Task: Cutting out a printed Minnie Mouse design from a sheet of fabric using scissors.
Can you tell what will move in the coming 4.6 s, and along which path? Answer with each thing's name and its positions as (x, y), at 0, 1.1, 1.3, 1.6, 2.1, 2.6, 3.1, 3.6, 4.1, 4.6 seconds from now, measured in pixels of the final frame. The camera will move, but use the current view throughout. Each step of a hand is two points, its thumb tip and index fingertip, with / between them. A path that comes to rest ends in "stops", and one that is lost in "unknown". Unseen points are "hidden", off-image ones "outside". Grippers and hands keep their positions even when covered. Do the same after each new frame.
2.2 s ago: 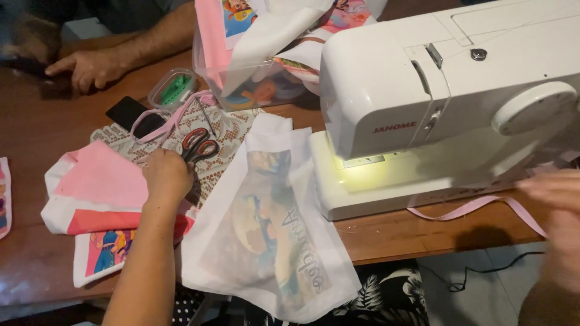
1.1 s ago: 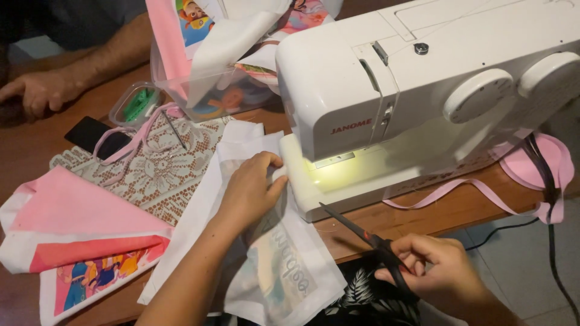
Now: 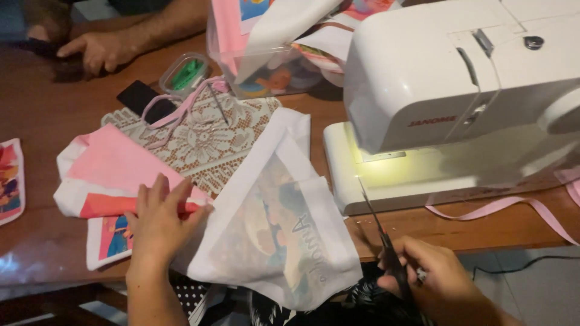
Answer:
black and red scissors: (386, 241) (280, 228) (284, 226) (297, 224) (272, 222) (260, 168) (341, 320) (297, 317) (300, 322) (303, 324)
white fabric with cartoon baby print: (276, 222) (276, 222) (276, 222) (236, 222) (232, 196) (226, 190) (229, 183) (233, 187) (233, 185) (238, 189)
pink and red printed fabric: (118, 186) hidden hidden (15, 184) stops
right hand: (378, 285)/(384, 269) (272, 266)/(274, 241) (273, 258)/(276, 237) (286, 258)/(290, 235) (276, 252)/(288, 220) (270, 196)/(289, 181) outside/(339, 322) outside outside outside

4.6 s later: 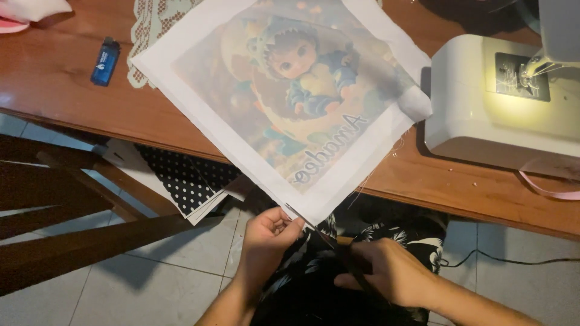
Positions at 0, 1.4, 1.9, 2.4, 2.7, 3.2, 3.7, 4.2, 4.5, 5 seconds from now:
black and red scissors: (331, 246) (317, 232) (313, 228) (310, 226) (309, 225) (307, 225) (297, 220) (297, 220) (291, 219) (277, 213)
white fabric with cartoon baby print: (290, 91) (297, 103) (303, 106) (303, 112) (306, 114) (305, 113) (305, 114) (308, 115) (305, 116) (313, 119)
left hand: (304, 221)/(298, 231) (300, 225)/(299, 233) (309, 233)/(300, 245) (312, 240)/(315, 233) (316, 239)/(316, 235) (281, 222)/(285, 223) (284, 218)/(287, 220) (292, 221)/(292, 223) (293, 222)/(293, 224) (300, 231)/(293, 238)
right hand: (338, 284)/(352, 277) (323, 277)/(353, 265) (325, 275)/(353, 259) (321, 271)/(348, 255) (318, 270)/(350, 253) (317, 265)/(349, 254) (309, 267)/(336, 252) (307, 268)/(338, 249) (305, 264)/(342, 247) (291, 264)/(326, 242)

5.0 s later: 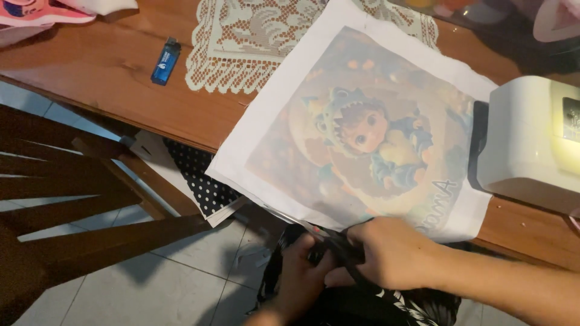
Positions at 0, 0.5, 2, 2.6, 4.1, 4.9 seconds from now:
black and red scissors: (315, 229) (305, 225) (271, 210) (258, 211) (325, 77) (408, 292)
white fabric with cartoon baby print: (355, 138) (358, 140) (364, 143) (363, 146) (329, 110) (337, 106)
left hand: (332, 249)/(324, 255) (339, 256)/(336, 249) (343, 256)/(334, 255) (351, 254)/(342, 259) (289, 198)/(290, 198) (338, 237)/(317, 251)
right hand: (328, 284)/(364, 265) (316, 276)/(347, 260) (282, 248)/(321, 240) (268, 257)/(303, 236) (373, 93)/(340, 77) outside/(424, 307)

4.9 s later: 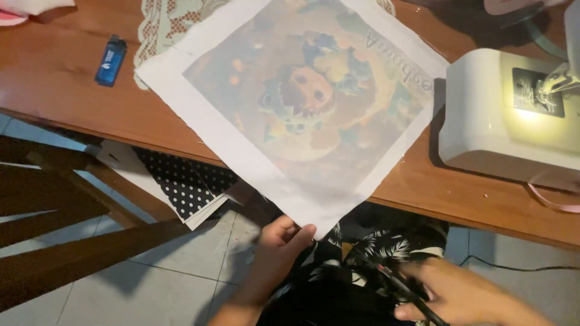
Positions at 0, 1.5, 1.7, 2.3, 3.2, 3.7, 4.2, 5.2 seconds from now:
black and red scissors: (387, 274) (340, 250) (336, 247) (336, 250) (326, 242) (325, 237) (323, 238) (312, 232)
white fabric with cartoon baby print: (301, 95) (302, 100) (303, 101) (306, 108) (309, 114) (313, 117) (317, 122) (324, 127)
left hand: (313, 228)/(293, 245) (325, 244)/(323, 247) (329, 248)/(330, 245) (323, 246)/(321, 243) (316, 241)/(321, 241) (321, 245)/(324, 238) (300, 230)/(303, 230) (317, 240)/(319, 238)
right hand: (395, 314)/(403, 287) (346, 292)/(375, 286) (342, 290)/(371, 282) (342, 289)/(374, 285) (334, 287)/(367, 273) (336, 279)/(372, 271) (334, 284)/(368, 271) (328, 277)/(357, 263)

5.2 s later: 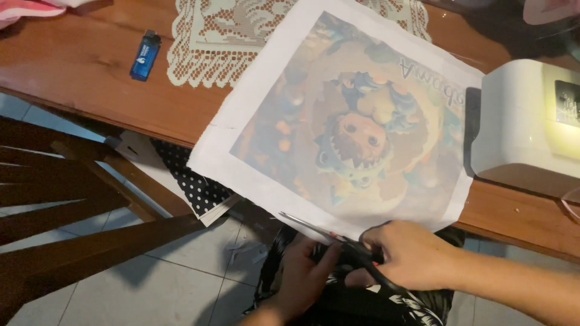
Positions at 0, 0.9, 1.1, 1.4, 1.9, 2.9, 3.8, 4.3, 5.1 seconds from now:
black and red scissors: (333, 236) (328, 234) (321, 231) (315, 232) (307, 228) (290, 221) (274, 219) (261, 218) (280, 191)
left hand: (337, 245)/(338, 243) (300, 230)/(300, 237) (302, 232)/(302, 241) (303, 233)/(308, 236) (315, 233)/(315, 248) (320, 237)/(311, 256) (309, 242)/(297, 259) (318, 243)/(306, 253) (278, 247)/(277, 253)
right hand: (349, 283)/(379, 270) (341, 279)/(374, 268) (332, 277)/(368, 264) (325, 278)/(360, 264) (321, 274)/(358, 256) (306, 257)/(343, 251) (298, 254)/(331, 236) (302, 240)/(313, 236) (314, 218)/(333, 192)

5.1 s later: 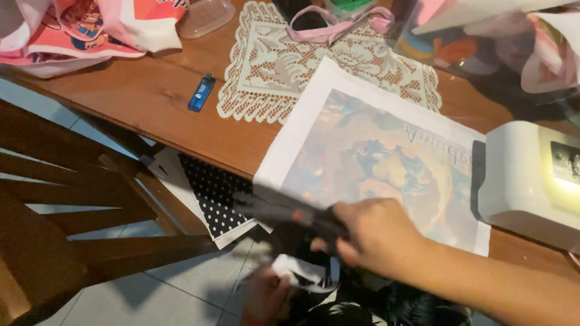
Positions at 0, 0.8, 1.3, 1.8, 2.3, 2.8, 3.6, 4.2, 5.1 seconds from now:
black and red scissors: (301, 216) (333, 93) (395, 123) (400, 307) (358, 282) (357, 283) (357, 281) (358, 280) (354, 273)
white fabric with cartoon baby print: (376, 172) (344, 166) (346, 142) (346, 142) (346, 141) (347, 141) (352, 148) (353, 152) (356, 158)
left hand: (290, 274)/(288, 281) (296, 228)/(294, 224) (324, 231)/(334, 239) (341, 259)/(326, 270) (345, 264)/(340, 267) (344, 264)/(344, 264) (353, 279)/(352, 280) (358, 288)/(358, 284) (340, 266)/(338, 272)
right hand: (331, 244)/(350, 222) (342, 132)/(362, 112) (371, 161)/(382, 160) outside outside outside outside (361, 325)/(396, 318) (365, 320)/(400, 315)

